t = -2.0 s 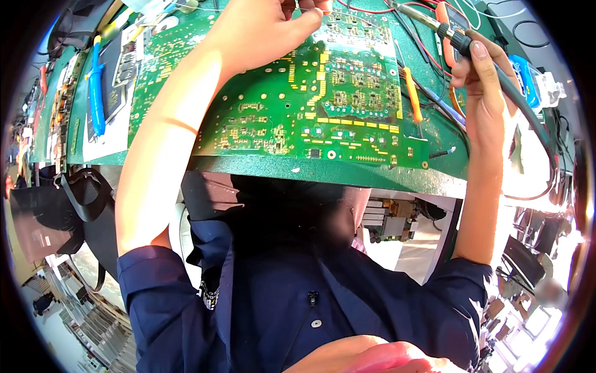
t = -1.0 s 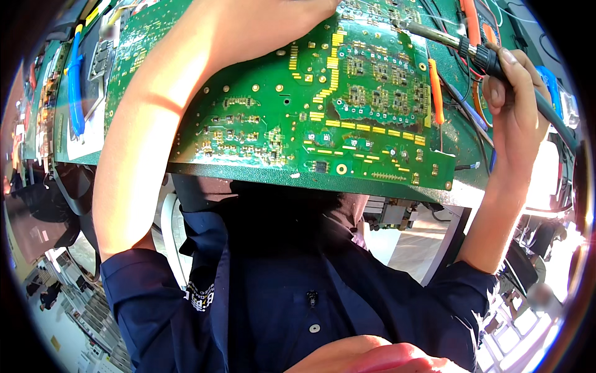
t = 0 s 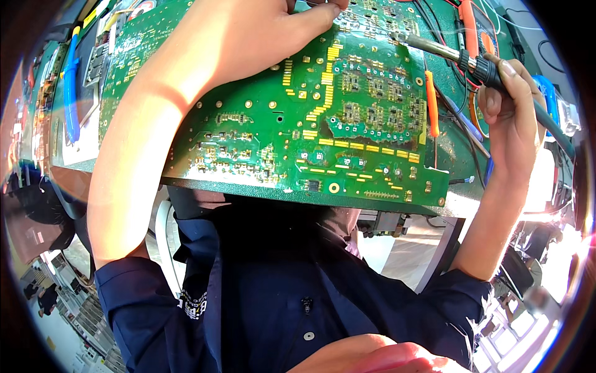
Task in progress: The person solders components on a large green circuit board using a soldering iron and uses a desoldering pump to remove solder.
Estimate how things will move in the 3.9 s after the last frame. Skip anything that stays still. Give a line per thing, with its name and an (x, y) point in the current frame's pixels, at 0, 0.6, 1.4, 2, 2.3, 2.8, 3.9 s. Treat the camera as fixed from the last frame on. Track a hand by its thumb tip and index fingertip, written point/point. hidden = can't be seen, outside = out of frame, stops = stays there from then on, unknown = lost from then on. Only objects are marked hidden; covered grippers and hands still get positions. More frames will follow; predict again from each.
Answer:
soldering iron: (480, 67) (480, 71) (480, 64) (480, 63) (480, 63) (481, 62) (470, 54)
thin solder wire: (363, 28) (363, 28) (359, 27) hidden hidden hidden outside
left hand: (329, 7)/outside (339, 10)/(335, 5) outside outside outside outside outside
right hand: (507, 64)/(484, 67) (505, 63)/(488, 77) (504, 56)/(487, 68) (505, 58)/(490, 73) (505, 58)/(490, 73) (503, 56)/(491, 68) (487, 45)/(475, 55)

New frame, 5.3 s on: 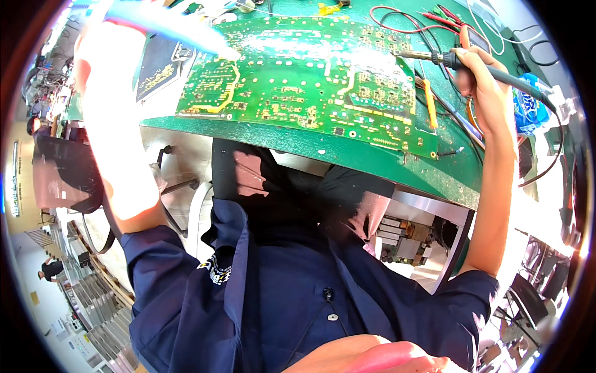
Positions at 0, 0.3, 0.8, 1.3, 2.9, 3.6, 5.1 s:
soldering iron: (450, 60) (448, 59) (447, 58) (447, 58) (449, 61) (476, 56) (432, 110)
blue desoldering pump: (158, 21) (345, 17) (371, 27) (376, 33) (174, 34) (166, 91) (281, 153)
left hand: (104, 2)/outside outside outside outside (207, 50)/(215, 22) (153, 111)/(145, 97) (304, 142)/(304, 121)
right hand: (458, 49)/(457, 64) (459, 49)/(456, 64) (460, 49)/(452, 58) (460, 50)/(453, 59) (460, 51)/(455, 62) (492, 58)/(484, 54) (531, 286)/(431, 123)

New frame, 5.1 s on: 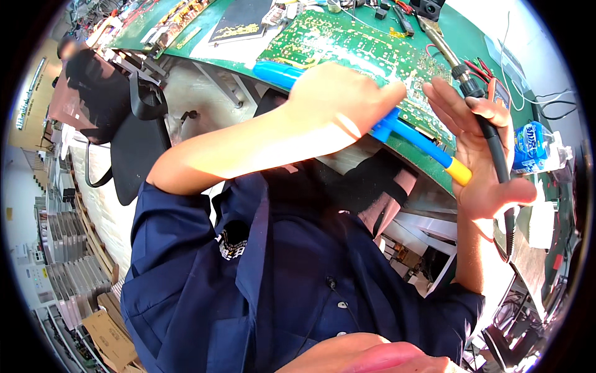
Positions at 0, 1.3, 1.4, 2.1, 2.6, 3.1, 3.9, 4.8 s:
soldering iron: (470, 90) (443, 102) (447, 99) (473, 87) (506, 90) (496, 98) (500, 105) (500, 112)
blue desoldering pump: (359, 107) (339, 96) (344, 93) (315, 79) (220, 58) (241, 19) stops
left hand: (374, 108)/(379, 94) (401, 134)/(423, 128) (404, 138)/(422, 133) (318, 85)/(328, 58) (242, 6)/(227, 10) (242, 7)/(224, 13) (379, 28)/(378, 29) (394, 34)/(398, 34)
right hand: (537, 215)/(468, 100) (502, 199)/(439, 111) (504, 200)/(443, 109) (501, 141)/(474, 103) (523, 109)/(505, 87) (516, 114)/(498, 93) (535, 123)/(504, 99) (531, 124)/(507, 105)

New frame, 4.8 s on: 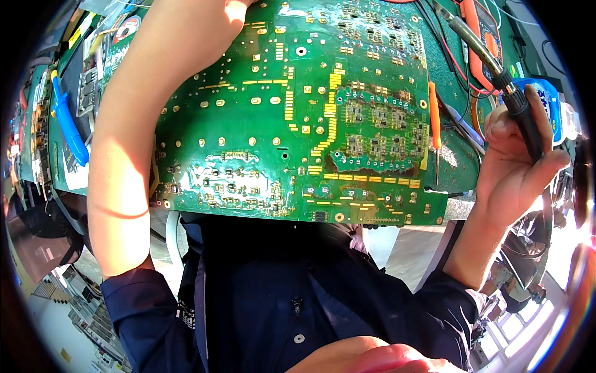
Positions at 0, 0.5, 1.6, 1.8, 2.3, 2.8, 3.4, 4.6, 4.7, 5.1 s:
soldering iron: (511, 96) (512, 94) (479, 98) (478, 97) (477, 99) (478, 99) (477, 100) (479, 95) stops
left hand: outside outside (313, 23)/(314, 17) (326, 25)/(324, 19) (322, 23)/(319, 22) (322, 25)/(322, 22) (323, 24)/(321, 23) (310, 20)/(308, 19) (316, 23)/(314, 21) (318, 20)/(316, 19)
right hand: (566, 159)/(521, 77) (564, 150)/(517, 77) (509, 101)/(488, 106) (508, 96)/(488, 103) (505, 101)/(487, 107) (507, 100)/(487, 106) (506, 102)/(487, 108) (509, 97)/(490, 107) stops

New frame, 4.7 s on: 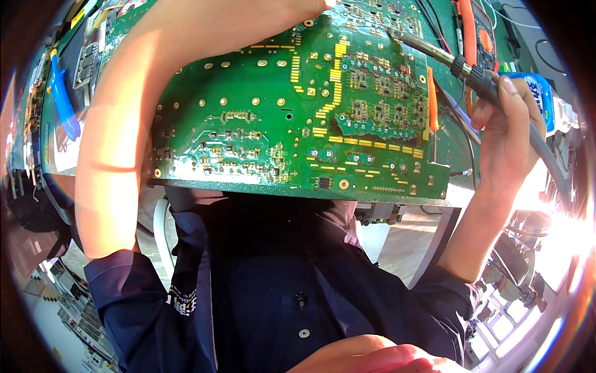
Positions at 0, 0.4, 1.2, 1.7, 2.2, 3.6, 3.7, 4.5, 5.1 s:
soldering iron: (476, 77) (476, 77) (475, 72) (476, 73) (476, 71) (472, 72) (467, 70) (462, 54) (459, 52)
blue desoldering pump: (61, 97) (61, 97) (61, 97) (61, 97) (61, 97) (61, 97) (61, 97) (61, 97) (57, 85)
thin solder wire: (359, 19) (360, 18) (358, 17) (359, 18) (358, 17) outside outside hidden hidden
right hand: (503, 78)/(486, 89) (504, 78)/(486, 89) (503, 71)/(483, 79) (503, 72)/(483, 80) (502, 69)/(484, 71) (496, 70)/(478, 77) (493, 67)/(476, 76) (488, 47)/(473, 52) (484, 48)/(473, 57)

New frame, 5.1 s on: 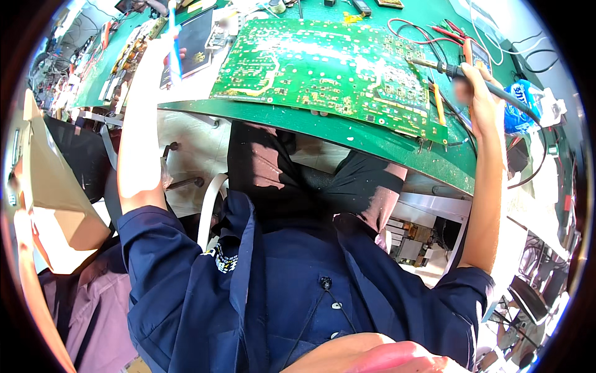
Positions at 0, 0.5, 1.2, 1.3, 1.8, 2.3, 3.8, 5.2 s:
soldering iron: (452, 71) (452, 70) (451, 70) (451, 70) (452, 70) (452, 70) (480, 79) (482, 114)
blue desoldering pump: (174, 45) (216, 32) (386, 21) (395, 23) (397, 29) (399, 35) (245, 61) (229, 108)
left hand: (176, 33)/(177, 35) outside outside outside unknown
right hand: (464, 63)/(462, 73) (463, 62)/(459, 72) (463, 63)/(456, 72) (463, 63)/(456, 72) (464, 64)/(457, 72) (465, 64)/(456, 71) (496, 77)/(482, 77) (503, 107)/(486, 109)

